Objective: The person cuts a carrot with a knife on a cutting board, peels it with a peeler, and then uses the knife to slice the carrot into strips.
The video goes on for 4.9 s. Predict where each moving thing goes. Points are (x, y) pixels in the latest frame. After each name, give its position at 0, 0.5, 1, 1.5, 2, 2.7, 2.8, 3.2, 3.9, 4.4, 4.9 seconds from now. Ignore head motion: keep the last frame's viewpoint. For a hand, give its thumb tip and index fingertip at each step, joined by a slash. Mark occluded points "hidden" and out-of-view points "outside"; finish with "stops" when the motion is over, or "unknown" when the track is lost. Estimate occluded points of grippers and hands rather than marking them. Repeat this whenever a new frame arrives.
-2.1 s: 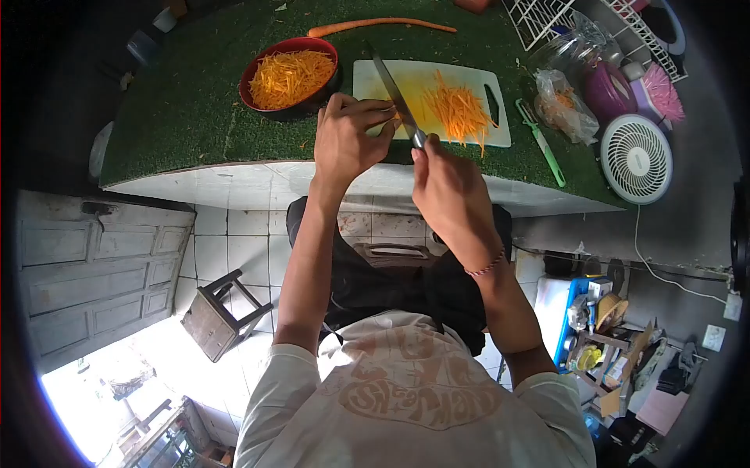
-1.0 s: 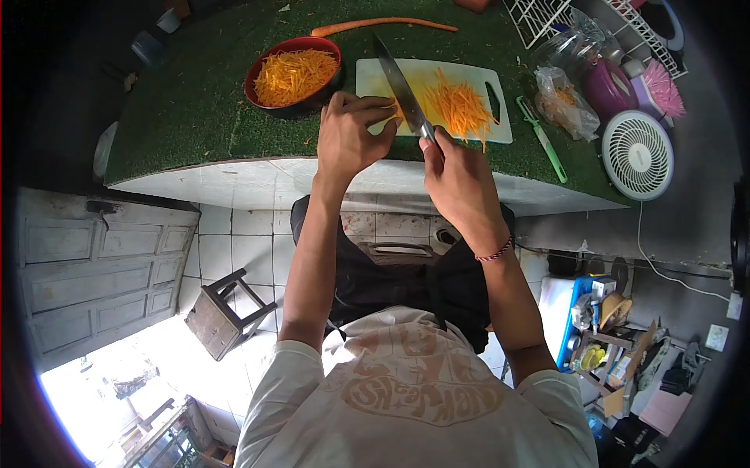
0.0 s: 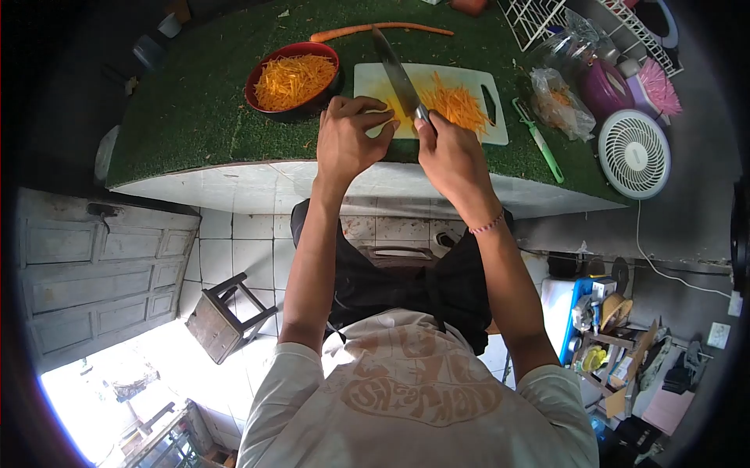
steel kitchen knife: (402, 84) (399, 94) (393, 96) (390, 96) (390, 96) (426, 87) (429, 84) (433, 96) (460, 94) (455, 84) (445, 80)
left hand: (390, 124)/(389, 114) (389, 137)/(392, 126) (390, 138)/(390, 128) (392, 138)/(389, 128) (391, 139)/(391, 124) (400, 142)/(398, 125) (404, 142)/(404, 127) (387, 144)/(393, 125) (467, 133)/(462, 100) (473, 131)/(469, 104) (465, 138)/(460, 105)
right hand: (420, 125)/(428, 131) (418, 147)/(429, 155) (417, 148)/(427, 149) (418, 146)/(427, 145) (417, 148)/(428, 149) (447, 126)/(450, 133) (451, 127)/(452, 135) (441, 135)/(447, 142) (478, 166)/(487, 138) (471, 160)/(479, 137) (466, 159)/(474, 133)

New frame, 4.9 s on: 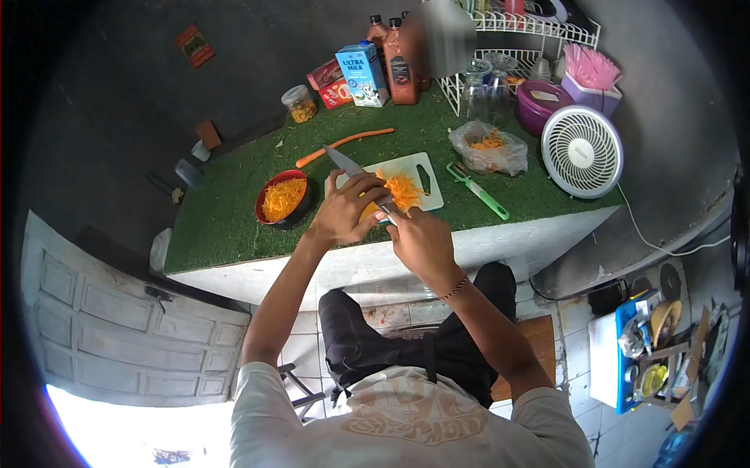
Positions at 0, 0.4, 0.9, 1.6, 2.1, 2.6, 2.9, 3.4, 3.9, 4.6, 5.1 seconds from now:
steel kitchen knife: (361, 178) (407, 189) (435, 156) (440, 162) stops
long whole carrot: (340, 142) (340, 142) (345, 142) (309, 138) (337, 185) (339, 194) (340, 182) (335, 202) stops
green vegetable peeler: (477, 191) (477, 191) (477, 191) (472, 186) (485, 190) (490, 185) stops
bunch of carrot strips: (402, 190) (402, 190) (402, 190) (402, 190) (402, 190) (402, 190) (402, 190) hidden hidden (274, 165) (274, 201)
left hand: (383, 214)/(383, 191) (354, 152)/(348, 124) (316, 163)/(314, 154) (299, 189)/(296, 191) (340, 224)/(337, 222) (335, 225)/(326, 221) (352, 200)/(348, 186) (361, 170)/(368, 164) (351, 175)/(359, 173) (366, 179)/(358, 169) (389, 190)/(379, 177)
right hand: (391, 229)/(391, 208) (423, 225)/(429, 201) (447, 186)/(456, 165) (477, 193)/(482, 173) (492, 202)/(494, 192) (487, 190)/(495, 175) (398, 201)/(414, 164) (377, 199)/(378, 182) (368, 174)/(383, 177) (250, 166)/(269, 165) (268, 196)/(270, 193)

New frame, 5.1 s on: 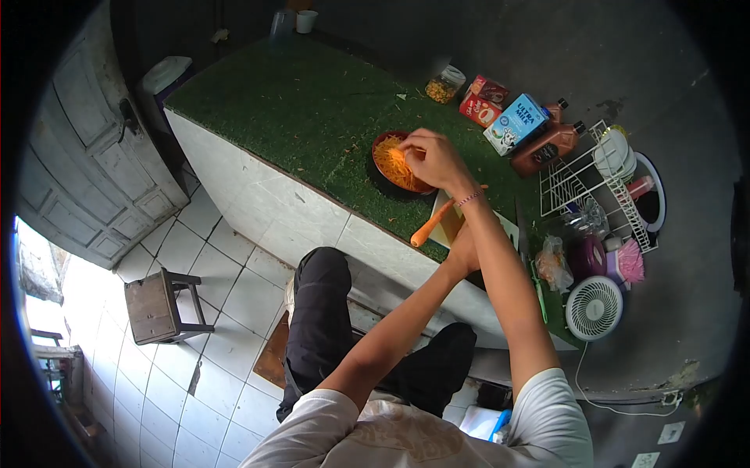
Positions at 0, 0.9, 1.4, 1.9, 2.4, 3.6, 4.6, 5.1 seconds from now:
left hand: (504, 247)/(499, 228) (501, 243)/(496, 225) (503, 253)/(499, 232) (481, 230)/(489, 216) (468, 214)/(478, 203) (481, 238)/(479, 238) (477, 233)/(475, 227) (478, 247)/(475, 237)
right hand: (406, 151)/(405, 148) (408, 157)/(397, 148) (418, 167)/(403, 160) (474, 166)/(466, 157) (486, 238)/(476, 227) (497, 255)/(497, 251) (495, 237)/(497, 238) (428, 153)/(426, 146)

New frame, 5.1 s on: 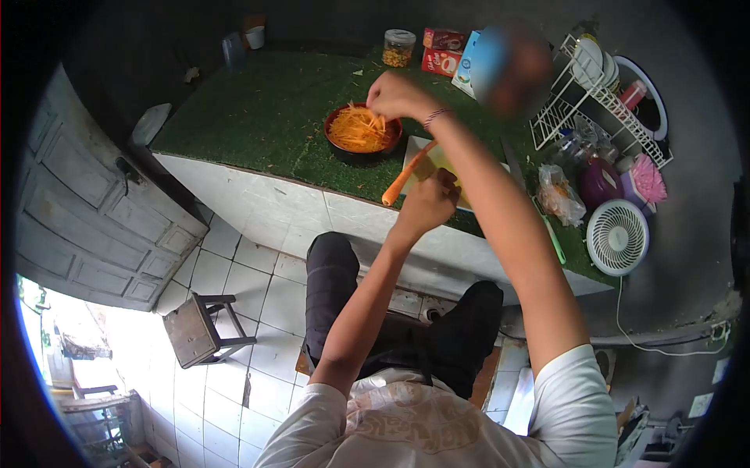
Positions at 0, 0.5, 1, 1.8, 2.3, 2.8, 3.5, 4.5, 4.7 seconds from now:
long whole carrot: (409, 168) (409, 168) (409, 168) (409, 168) (409, 168) (412, 163) (415, 161) (434, 159) (450, 172)
left hand: (455, 191)/(451, 182) (450, 193)/(448, 180) (449, 196)/(451, 181) (450, 213)/(451, 202) (456, 203)/(455, 192) (399, 196)/(391, 181) (402, 199)/(390, 187) (416, 183)/(411, 175) (421, 191)/(415, 185)
right hand: (375, 114)/(374, 108) (486, 162)/(477, 159) (471, 191)/(477, 188) (371, 110)/(380, 110) (480, 208)/(487, 207) (441, 138)/(448, 144) (475, 206)/(479, 207) (552, 244)/(558, 238) (552, 238)/(556, 235)

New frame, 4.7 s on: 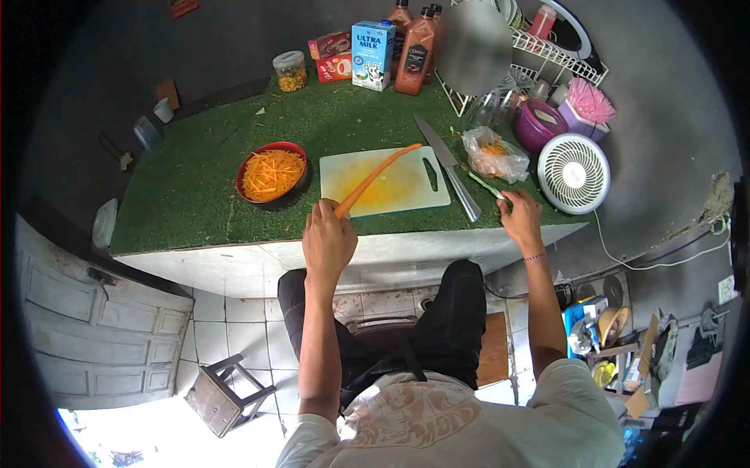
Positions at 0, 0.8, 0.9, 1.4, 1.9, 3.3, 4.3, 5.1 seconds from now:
long whole carrot: (370, 178) (364, 193) (363, 195) (361, 204) (344, 211) (355, 194) (355, 197) (344, 210)
green vegetable peeler: (487, 187) (371, 207) (382, 188) (401, 155) (382, 176) (366, 194) (357, 214) (373, 179)
left hand: (342, 213)/(334, 209) (348, 238)/(334, 240) (348, 237)/(334, 240) (342, 254)/(329, 264) (331, 251)/(321, 260) (334, 230)/(333, 245) (324, 232)/(331, 256) (317, 237)/(333, 258)
right hand: (501, 201)/(505, 196) (388, 215)/(395, 213) (396, 197)/(402, 197) (409, 163)/(414, 165) (400, 187)/(403, 189) (385, 204)/(388, 201) (381, 215)/(377, 212) (389, 188)/(389, 184)

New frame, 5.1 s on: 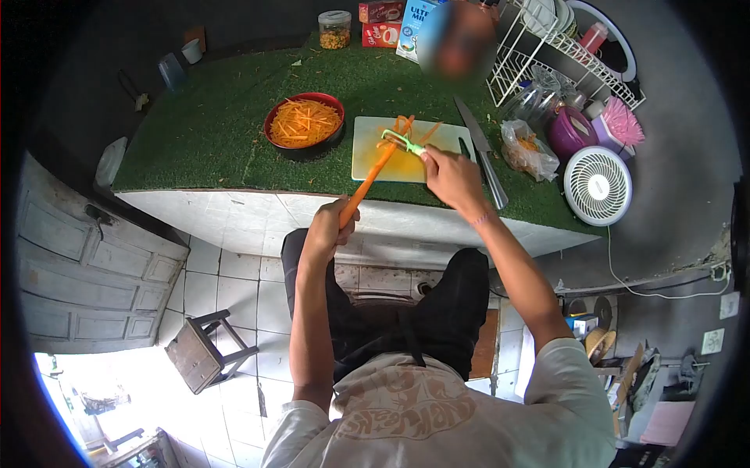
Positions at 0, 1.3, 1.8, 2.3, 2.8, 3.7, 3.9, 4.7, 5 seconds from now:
long whole carrot: (374, 172) (373, 175) (361, 178) (361, 175) (360, 174) (353, 171) (375, 137) (374, 159) (373, 162)
green vegetable peeler: (411, 146) (422, 126) (394, 157) (391, 156) (404, 147) (376, 177) (388, 159) (413, 140) (402, 148)
left hand: (342, 195)/(354, 219) (332, 208)/(341, 236) (325, 205)/(340, 228) (329, 200)/(345, 221) (330, 202)/(346, 219) (324, 198)/(341, 220) (330, 201)/(339, 221) (359, 200)/(350, 193) (356, 205)/(347, 196)
right hand: (425, 158)/(425, 155) (433, 143)/(431, 138) (414, 171)/(411, 164) (410, 174)/(407, 166) (420, 162)/(417, 157) (396, 184)/(396, 175) (407, 171)/(406, 165) (425, 157)/(424, 149) (418, 168)/(412, 158)

